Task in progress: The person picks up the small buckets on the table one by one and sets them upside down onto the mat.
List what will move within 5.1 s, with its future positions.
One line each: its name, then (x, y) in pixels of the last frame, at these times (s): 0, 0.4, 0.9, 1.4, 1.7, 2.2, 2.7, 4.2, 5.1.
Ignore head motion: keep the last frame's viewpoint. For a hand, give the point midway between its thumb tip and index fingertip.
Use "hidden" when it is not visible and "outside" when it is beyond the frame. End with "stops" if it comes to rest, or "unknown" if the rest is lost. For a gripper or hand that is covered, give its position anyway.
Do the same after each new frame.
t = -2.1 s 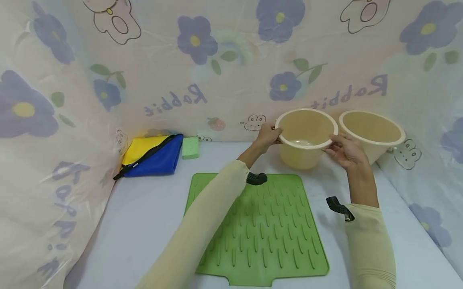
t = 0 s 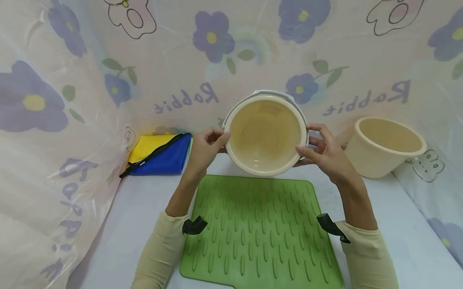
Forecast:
small cream plastic bucket: (265, 134) (265, 137) (263, 142) (257, 155) (255, 160) (256, 170) (257, 168) (252, 140) (253, 135)
left hand: (231, 134) (230, 135) (226, 135) (220, 129) (219, 129) (217, 130) (216, 129) (212, 126) (209, 132)
right hand: (302, 138) (304, 134) (302, 139) (300, 142) (297, 146) (299, 145) (299, 144) (295, 148) (297, 148)

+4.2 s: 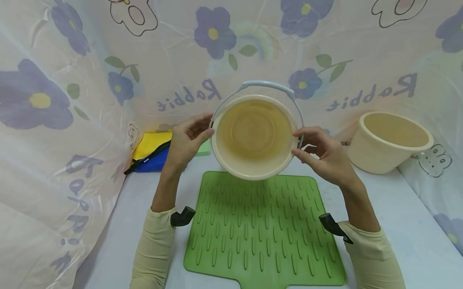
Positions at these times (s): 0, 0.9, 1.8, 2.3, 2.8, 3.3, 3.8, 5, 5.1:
small cream plastic bucket: (255, 136) (255, 132) (256, 112) (258, 103) (255, 104) (262, 110) (260, 116) stops
left hand: (214, 123) (211, 129) (212, 133) (207, 131) (196, 136) (204, 132) (204, 137) (208, 138) (207, 139)
right hand: (297, 144) (300, 144) (302, 145) (300, 154) (298, 156) (310, 150) (303, 154) stops

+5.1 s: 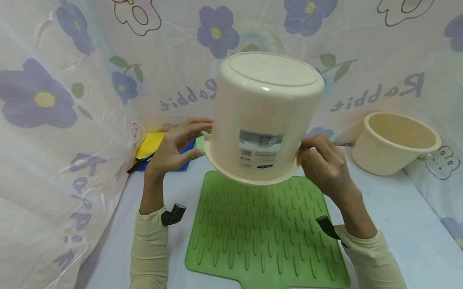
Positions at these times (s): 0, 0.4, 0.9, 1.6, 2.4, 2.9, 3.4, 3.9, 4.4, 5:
small cream plastic bucket: (263, 118) (255, 116) (256, 114) (266, 116) (263, 122) (260, 123) (259, 125) (255, 132) (243, 108) (251, 111)
left hand: (209, 139) (206, 141) (210, 143) (215, 140) (213, 126) (208, 126) (208, 125) (217, 137) (207, 128) (211, 128)
right hand: (304, 152) (302, 146) (296, 145) (307, 138) (296, 141) (293, 141) (293, 142) (292, 140) (267, 154) (267, 162)

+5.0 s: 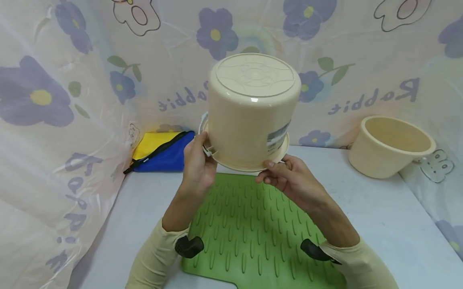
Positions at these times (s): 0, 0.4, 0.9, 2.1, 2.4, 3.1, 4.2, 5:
small cream plastic bucket: (250, 112) (251, 115) (255, 114) (259, 109) (258, 108) (275, 110) (264, 134) (253, 121)
left hand: (210, 129) (201, 124) (207, 124) (208, 125) (207, 121) (219, 125) (212, 124) (202, 127)
right hand: (266, 163) (272, 161) (286, 146) (287, 142) (292, 138) (295, 138) (288, 151) (289, 138)

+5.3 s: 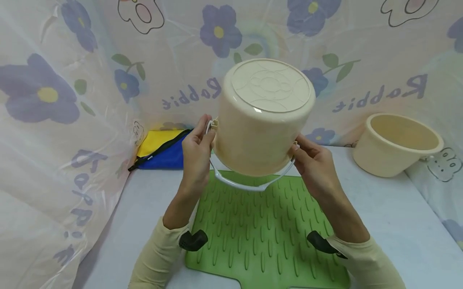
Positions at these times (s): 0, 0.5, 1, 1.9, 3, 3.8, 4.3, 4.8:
small cream plastic bucket: (262, 118) (250, 129) (238, 145) (229, 172) (228, 193) stops
left hand: (210, 120) (214, 136) (206, 146) (200, 177) (201, 198) (203, 196) (201, 160) (210, 140)
right hand: (293, 135) (286, 142) (269, 158) (260, 194) (258, 206) (258, 207) (277, 173) (305, 139)

